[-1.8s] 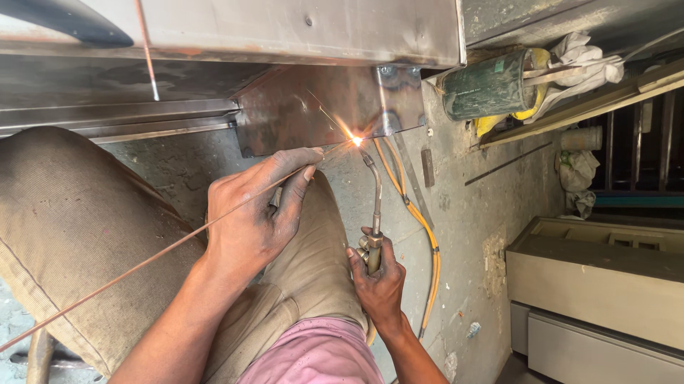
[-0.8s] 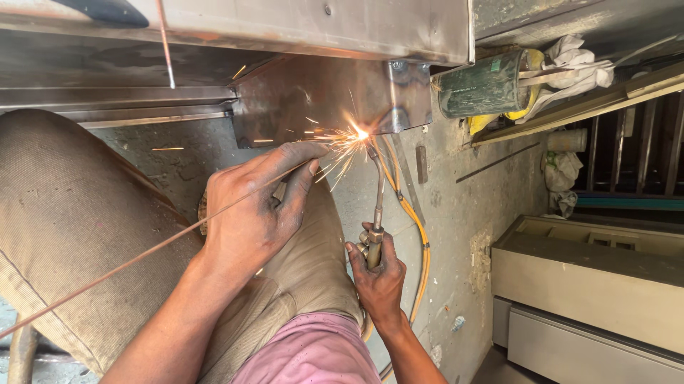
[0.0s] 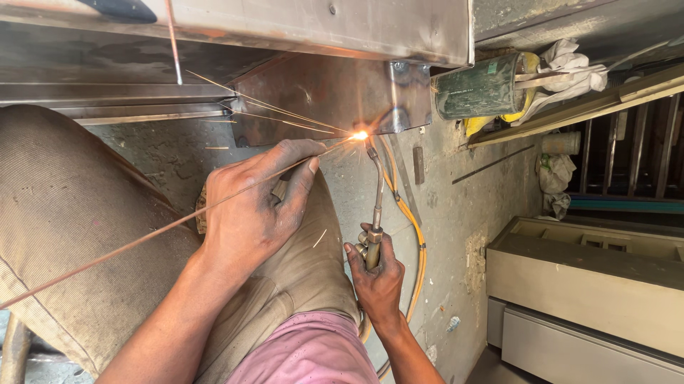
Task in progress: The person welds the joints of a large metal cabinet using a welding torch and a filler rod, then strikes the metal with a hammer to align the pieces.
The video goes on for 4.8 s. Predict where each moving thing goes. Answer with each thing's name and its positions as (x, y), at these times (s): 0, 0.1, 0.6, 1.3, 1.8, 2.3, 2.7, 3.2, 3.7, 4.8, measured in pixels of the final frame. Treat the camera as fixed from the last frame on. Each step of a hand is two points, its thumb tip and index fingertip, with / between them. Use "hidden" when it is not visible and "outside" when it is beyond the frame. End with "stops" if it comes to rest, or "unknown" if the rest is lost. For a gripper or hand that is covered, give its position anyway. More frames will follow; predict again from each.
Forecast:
thin copper filler rod: (182, 221) (181, 225) (178, 229) (183, 229) (187, 231) (184, 212) (192, 235) (189, 216) (184, 231) (183, 228)

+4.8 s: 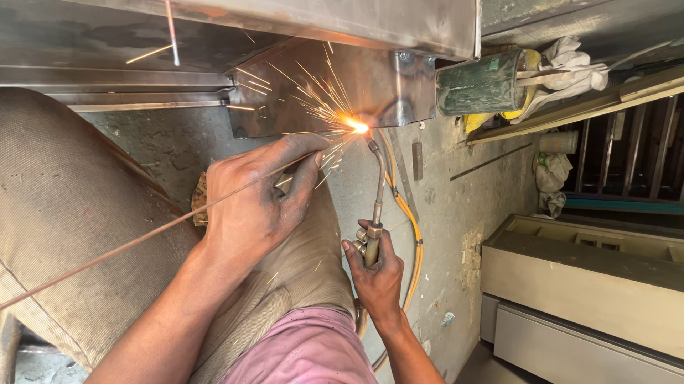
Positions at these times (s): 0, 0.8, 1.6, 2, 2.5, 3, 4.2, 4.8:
thin copper filler rod: (180, 220) (184, 221) (183, 213) (182, 217) (180, 221) (182, 208) (187, 199) (186, 199)
left hand: (319, 159)/(322, 143) (320, 161)/(321, 144) (318, 158)/(321, 142) (319, 161)/(320, 143) (321, 160)/(322, 144) (312, 147)/(313, 126) (303, 145)/(306, 124) (303, 145)/(306, 125)

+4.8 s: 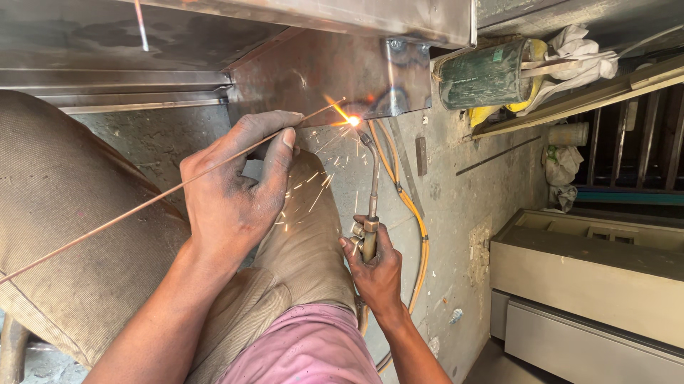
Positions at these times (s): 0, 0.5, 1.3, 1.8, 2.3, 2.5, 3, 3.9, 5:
gas welding torch: (372, 212) (374, 212) (375, 213) (376, 215) (375, 215) (374, 215) (373, 215) (472, 174) (434, 123)
thin copper filler rod: (172, 191) (170, 193) (165, 198) (160, 198) (155, 201) (155, 201) (149, 203) (231, 207) (459, 225)
left hand: (291, 135)/(293, 114) (290, 135)/(291, 115) (290, 137)/(294, 115) (287, 137)/(287, 116) (285, 137)/(284, 115) (286, 137)/(285, 115) (283, 137)/(282, 114) (263, 171)/(269, 147) (460, 181)/(470, 174)
right hand: (343, 242)/(357, 221) (343, 241)/(359, 218) (346, 240)/(363, 218) (348, 241)/(364, 219) (347, 241)/(363, 218) (348, 242)/(362, 221) (346, 240)/(360, 221) (447, 190)/(455, 190) (426, 148)/(426, 136)

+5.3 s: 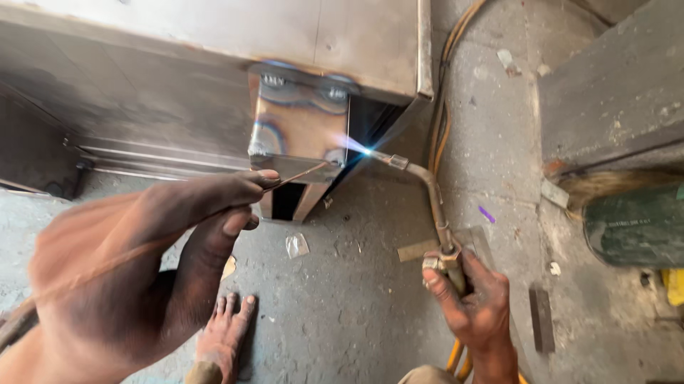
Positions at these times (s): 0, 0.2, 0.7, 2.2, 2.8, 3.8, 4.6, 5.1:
gas welding torch: (444, 235) (419, 242) (418, 237) (420, 242) (420, 243) (418, 242) (414, 241) (411, 240)
thin copper filler rod: (160, 243) (164, 245) (174, 259) (178, 266) (184, 258) (183, 252) (175, 249) (168, 247)
left hand: (238, 215)/(233, 187) (242, 217)/(240, 189) (257, 221)/(255, 191) (252, 223)/(247, 205) (252, 220)/(242, 204) (241, 222)/(236, 196) (234, 216)/(232, 192) (231, 214)/(233, 193)
right hand: (430, 273)/(435, 254) (412, 277)/(418, 266) (407, 277)/(414, 265) (404, 283)/(413, 268) (402, 285)/(412, 266) (401, 286)/(412, 268) (396, 286)/(408, 265) (395, 285)/(405, 265)

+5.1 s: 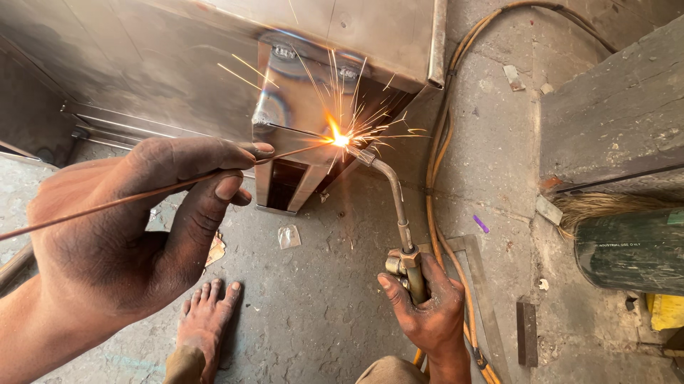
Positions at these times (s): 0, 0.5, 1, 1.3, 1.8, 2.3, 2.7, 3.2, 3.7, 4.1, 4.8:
thin copper filler rod: (167, 189) (169, 188) (175, 177) (175, 172) (199, 189) (206, 192) (203, 193) (198, 192) (207, 188) (206, 190) (172, 187)
left hand: (234, 167)/(239, 144) (234, 167)/(239, 142) (233, 163)/(235, 139) (227, 161)/(227, 138) (242, 175)/(235, 143) (251, 178)/(246, 151) (250, 178)/(244, 152) (238, 182)/(232, 153) (229, 185)/(222, 155) (225, 188)/(216, 159) (211, 333)/(235, 278)

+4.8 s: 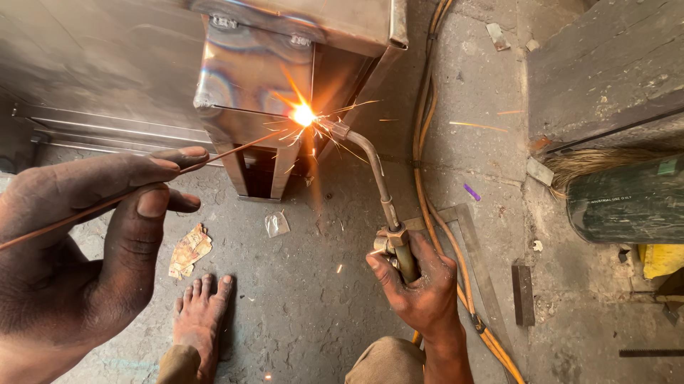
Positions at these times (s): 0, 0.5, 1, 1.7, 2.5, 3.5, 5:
gas welding torch: (390, 211) (389, 210) (366, 203) (369, 220) stops
thin copper filler rod: (147, 186) (144, 188) (190, 260) (210, 267) (212, 269) (207, 267) (190, 267)
left hand: (208, 328)/(226, 272) (204, 323)/(226, 276) (204, 237)/(203, 216) (241, 234)/(239, 212) (245, 233)/(245, 216) (242, 227)/(238, 211) (227, 244)/(222, 218)
right hand: (371, 258)/(385, 237) (374, 253)/(383, 237) (356, 235)/(363, 230) (357, 272)/(368, 248) (358, 271)/(370, 250) stops

